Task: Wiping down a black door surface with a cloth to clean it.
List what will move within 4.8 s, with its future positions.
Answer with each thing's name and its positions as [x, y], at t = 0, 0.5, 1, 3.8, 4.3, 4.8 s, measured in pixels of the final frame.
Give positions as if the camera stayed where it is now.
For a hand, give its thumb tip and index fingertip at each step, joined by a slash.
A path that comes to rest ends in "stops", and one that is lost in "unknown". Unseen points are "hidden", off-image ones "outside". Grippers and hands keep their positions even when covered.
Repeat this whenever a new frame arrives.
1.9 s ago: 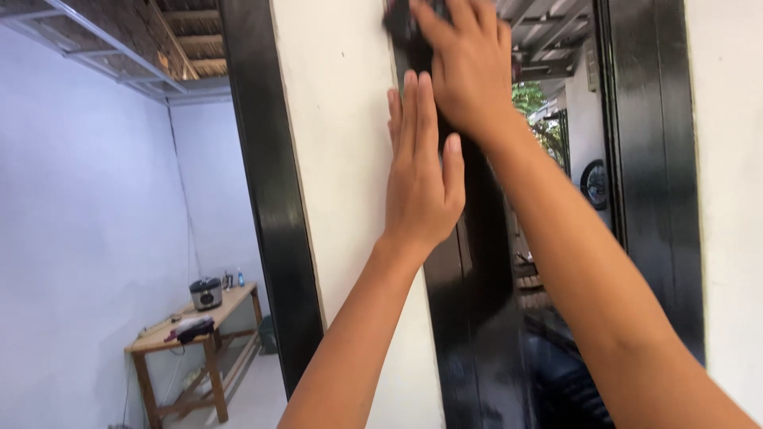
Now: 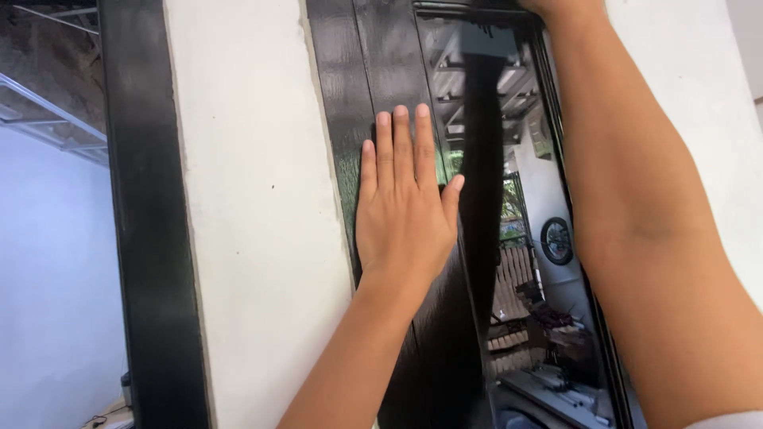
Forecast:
black and maroon patterned cloth: hidden [575, 36] hidden hidden outside hidden
left hand: [464, 170]/[419, 101] [467, 175]/[422, 109] [457, 167]/[397, 104] [508, 343]/[495, 314] outside/[467, 403] outside

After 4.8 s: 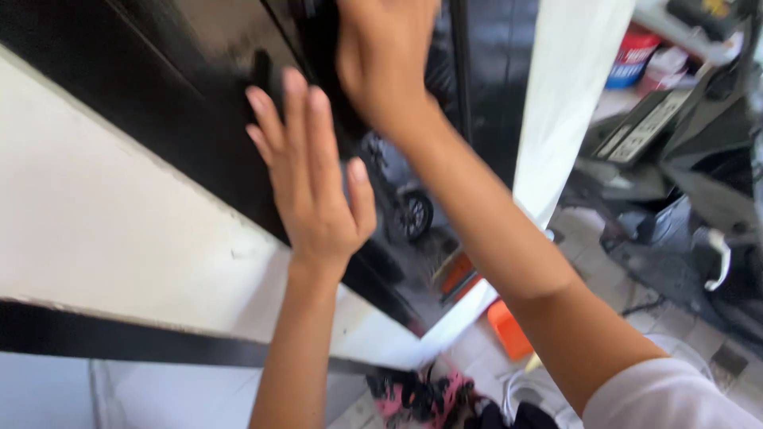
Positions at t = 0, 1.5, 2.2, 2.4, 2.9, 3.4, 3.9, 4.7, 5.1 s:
black and maroon patterned cloth: hidden [469, 217] [515, 164] [499, 228] [443, 284] [334, 289] [192, 292] hidden hidden
left hand: [351, 156]/[310, 95] [387, 234]/[373, 203] [384, 233]/[366, 206] [387, 230]/[369, 201] [385, 228]/[391, 198] [327, 368]/[306, 351] [177, 407]/[117, 405] outside outside

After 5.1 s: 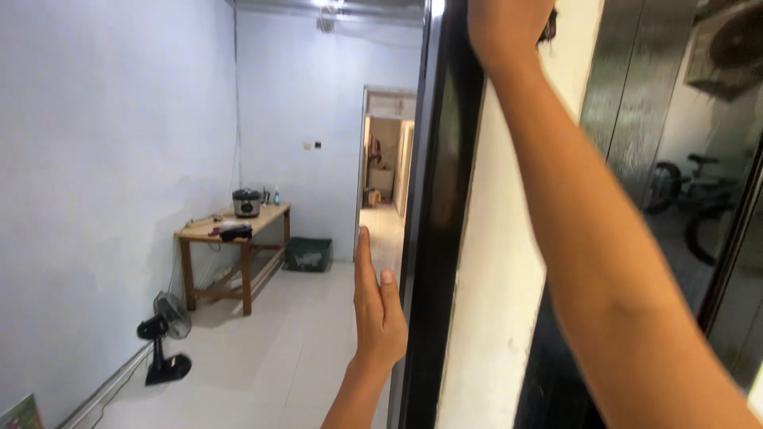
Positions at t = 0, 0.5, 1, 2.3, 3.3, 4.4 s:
black and maroon patterned cloth: [547, 26] [557, 10] hidden outside outside outside
left hand: [384, 270]/[365, 232] [397, 241]/[381, 203] [380, 286]/[367, 252] outside outside outside
right hand: [479, 18]/[474, 17] outside unknown

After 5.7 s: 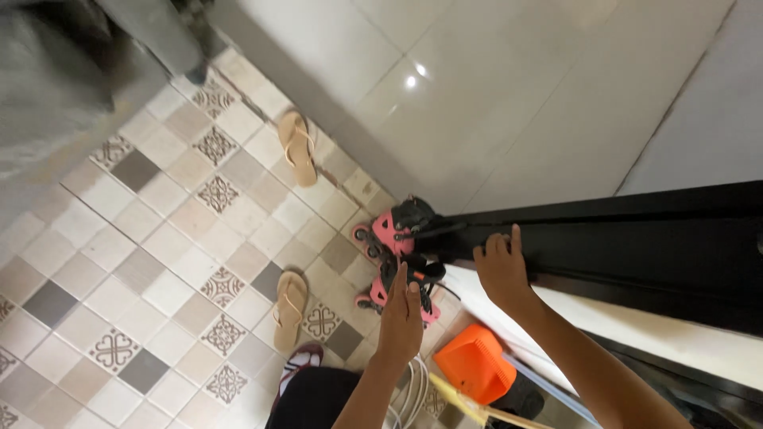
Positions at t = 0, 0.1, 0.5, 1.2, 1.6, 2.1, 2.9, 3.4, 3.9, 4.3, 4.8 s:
black and maroon patterned cloth: hidden hidden [679, 278] [516, 301] [223, 209] outside hidden hidden hidden hidden hidden
left hand: [413, 285]/[403, 265] [419, 287]/[408, 265] [438, 324]/[423, 290] [299, 306]/[271, 243] outside unknown
right hand: [486, 262]/[488, 251] [508, 266]/[509, 253] [653, 301]/[643, 267] [567, 290]/[521, 257] [155, 326]/[227, 219] outside unknown

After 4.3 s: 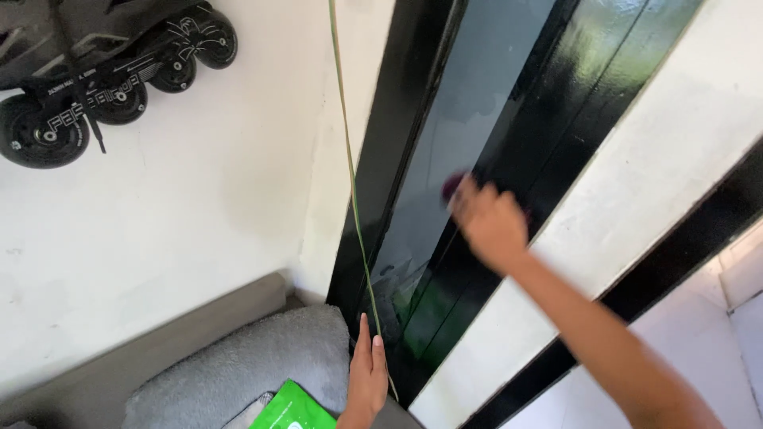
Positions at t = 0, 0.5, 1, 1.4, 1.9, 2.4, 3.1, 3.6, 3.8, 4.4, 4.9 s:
black and maroon patterned cloth: [463, 191] [423, 176] outside [456, 31] [386, 136] [398, 69] [375, 170] [342, 277] [341, 290] [383, 284] [386, 330]
left hand: [377, 336]/[361, 316] [352, 306]/[336, 290] [338, 283]/[324, 270] [342, 246]/[328, 232] [334, 217]/[326, 201] [325, 245]/[318, 233] [289, 312]/[283, 300] [294, 338]/[287, 328] [295, 346]/[289, 337] [304, 344]/[298, 335] [302, 362]/[297, 353]
right hand: [473, 217]/[460, 198] [429, 192]/[415, 168] [506, 3]/outside [459, 76]/[437, 40] [377, 140]/[373, 130] [392, 93]/[379, 74] [370, 191]/[360, 175] [340, 294]/[337, 280] [344, 304]/[344, 297] [383, 297]/[375, 280] [378, 346]/[380, 344]

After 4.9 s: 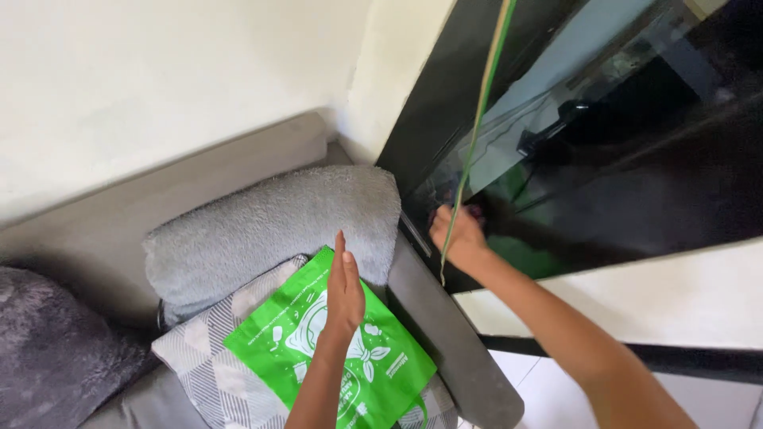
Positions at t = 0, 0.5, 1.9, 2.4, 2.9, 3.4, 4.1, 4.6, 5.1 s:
black and maroon patterned cloth: [457, 217] [578, 168] [691, 344] outside hidden hidden hidden outside hidden
left hand: [348, 252]/[341, 232] [376, 259]/[368, 236] [573, 364]/[550, 312] [700, 421]/[662, 349] outside unknown
right hand: [443, 235]/[444, 232] [563, 207]/[560, 173] [692, 359]/[720, 351] outside unknown

